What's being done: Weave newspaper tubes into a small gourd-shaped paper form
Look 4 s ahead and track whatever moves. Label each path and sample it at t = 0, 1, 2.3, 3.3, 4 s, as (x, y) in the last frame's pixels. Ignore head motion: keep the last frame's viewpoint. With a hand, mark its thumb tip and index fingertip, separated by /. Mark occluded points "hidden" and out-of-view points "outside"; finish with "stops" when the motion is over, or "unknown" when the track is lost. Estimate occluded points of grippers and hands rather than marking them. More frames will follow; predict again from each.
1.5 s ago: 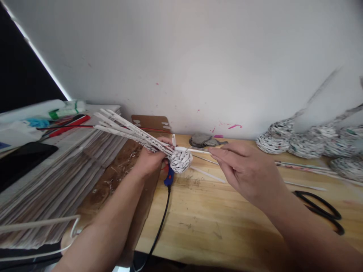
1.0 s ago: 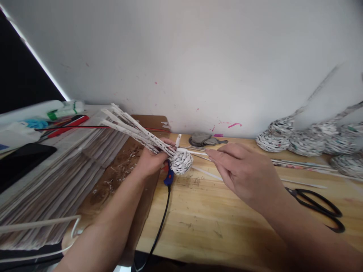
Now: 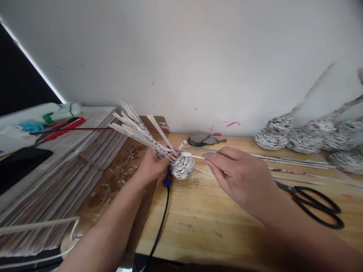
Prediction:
rolled newspaper tube: (271, 169) (268, 170) (266, 173) (264, 172) (263, 184)
left hand: (179, 153)/(178, 153) (182, 155)/(180, 157) (183, 156)/(183, 158) stops
right hand: (213, 161)/(206, 158) (208, 161)/(203, 159) (205, 162)/(200, 161) (204, 163)/(199, 163) (201, 164)/(201, 166)

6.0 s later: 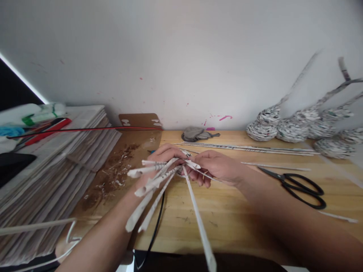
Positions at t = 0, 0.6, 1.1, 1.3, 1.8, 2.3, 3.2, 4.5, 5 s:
woven newspaper gourd form with spokes: (183, 166) (184, 156) (181, 169) (181, 170) (184, 175) (184, 177) (182, 174) (176, 178) (171, 158)
rolled newspaper tube: (258, 192) (254, 188) (259, 171) (256, 165) (250, 165) (255, 176) (254, 174) (246, 169) (245, 133)
left hand: (183, 159)/(186, 159) (180, 160)/(184, 160) (177, 156)/(177, 156) (178, 157)/(177, 156) (183, 160)/(184, 161) (183, 161)/(185, 162) (183, 160)/(183, 162) (178, 163)/(177, 162) (161, 147)/(159, 147)
right hand: (186, 160)/(186, 175) (193, 164)/(196, 171) (200, 146)/(217, 161) (191, 162)/(198, 160) (189, 162)/(192, 167) (191, 163)/(193, 171) (191, 165)/(196, 172) (188, 170)/(196, 177) (185, 185)/(190, 189)

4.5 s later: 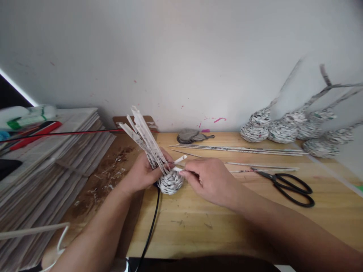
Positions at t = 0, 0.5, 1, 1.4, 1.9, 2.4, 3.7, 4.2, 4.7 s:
woven newspaper gourd form with spokes: (170, 181) (165, 162) (166, 179) (163, 174) (147, 143) (143, 143) (157, 149) stops
blue hot glue gun: (158, 182) (158, 182) (158, 182) (158, 182) (155, 166) (156, 166) (203, 163) (200, 163) (199, 164)
rolled newspaper tube: (238, 171) (237, 135) (234, 176) (235, 177) (209, 98) (201, 111) (202, 139) stops
rolled newspaper tube: (238, 164) (238, 164) (236, 163) (236, 152) (243, 159) stops
left hand: (172, 166)/(172, 165) (155, 150)/(153, 150) (165, 162)/(163, 160) (163, 160)/(162, 159) (132, 134)/(131, 135) (131, 135)/(133, 135) (154, 146)/(157, 144) stops
right hand: (182, 173)/(190, 180) (180, 188)/(185, 192) (201, 154)/(201, 154) (202, 149)/(199, 150) (157, 173)/(170, 180) (163, 174)/(165, 176) (200, 175)/(200, 187) (196, 177)/(192, 174) (197, 178)/(197, 181)

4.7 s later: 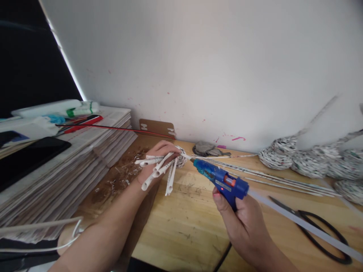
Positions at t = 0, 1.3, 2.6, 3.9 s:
woven newspaper gourd form with spokes: (179, 158) (176, 158) (159, 141) (161, 141)
blue hot glue gun: (223, 180) (215, 181) (195, 177) (155, 176)
rolled newspaper tube: (226, 156) (208, 154) (217, 120) (218, 122)
left hand: (178, 154)/(180, 153) (175, 150)/(176, 151) (148, 133)/(149, 133) (151, 135)/(151, 134)
right hand: (216, 193)/(214, 196) (211, 193)/(212, 195) (195, 202)/(192, 184) (158, 186)/(162, 178)

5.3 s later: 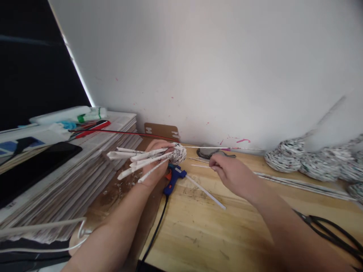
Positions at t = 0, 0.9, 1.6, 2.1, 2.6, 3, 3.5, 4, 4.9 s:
woven newspaper gourd form with spokes: (178, 153) (182, 161) (184, 164) (186, 167) (188, 174) (191, 178) (190, 178) (189, 175) (187, 172)
rolled newspaper tube: (218, 148) (208, 154) hidden hidden (244, 161) (248, 161) (249, 161) (257, 157) (218, 155)
rolled newspaper tube: (264, 178) (284, 166) (289, 169) (291, 181) (289, 188) (287, 192) (293, 183) (297, 168) (288, 183)
left hand: (172, 148)/(173, 148) (179, 156)/(182, 154) (183, 164)/(190, 156) (185, 167)/(192, 161) (190, 170)/(196, 164) (192, 172)/(197, 169) (192, 173)/(197, 169) (189, 170)/(194, 166) (183, 158)/(183, 156)
right hand: (216, 165)/(211, 168) (224, 160)/(218, 160) (216, 163)/(212, 165) (207, 165)/(206, 166) (213, 169)/(209, 172) (208, 168)/(207, 172) (212, 169)/(210, 171) (206, 164)/(211, 166) (188, 182)/(198, 185)

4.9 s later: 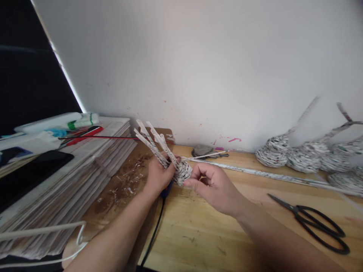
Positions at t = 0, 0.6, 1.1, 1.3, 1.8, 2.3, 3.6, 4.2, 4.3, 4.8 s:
woven newspaper gourd form with spokes: (183, 172) (187, 182) (188, 181) (191, 186) (193, 189) (194, 193) (199, 200) stops
rolled newspaper tube: (211, 155) (226, 155) (221, 157) (221, 164) (222, 167) (222, 171) (268, 189) (267, 198) (263, 183) (280, 181)
rolled newspaper tube: (272, 176) (262, 161) (265, 163) (288, 201) (270, 251) (270, 254) (276, 203) (298, 216) (277, 214) (253, 207)
left hand: (178, 160)/(178, 158) (185, 165)/(185, 164) (186, 165)/(185, 165) (190, 170)/(189, 170) (193, 174)/(192, 172) (195, 177)/(195, 177) (198, 185)/(201, 184) (199, 187)/(202, 186) (200, 189)/(203, 187) (202, 188)/(203, 186)
right hand: (183, 182)/(194, 184) (194, 163)/(195, 163) (200, 165)/(199, 166) (202, 181)/(209, 186) (179, 245)/(186, 244) (201, 192)/(207, 182) (205, 195)/(200, 184) (207, 194)/(199, 185) (206, 193)/(199, 188) (207, 193)/(207, 194)

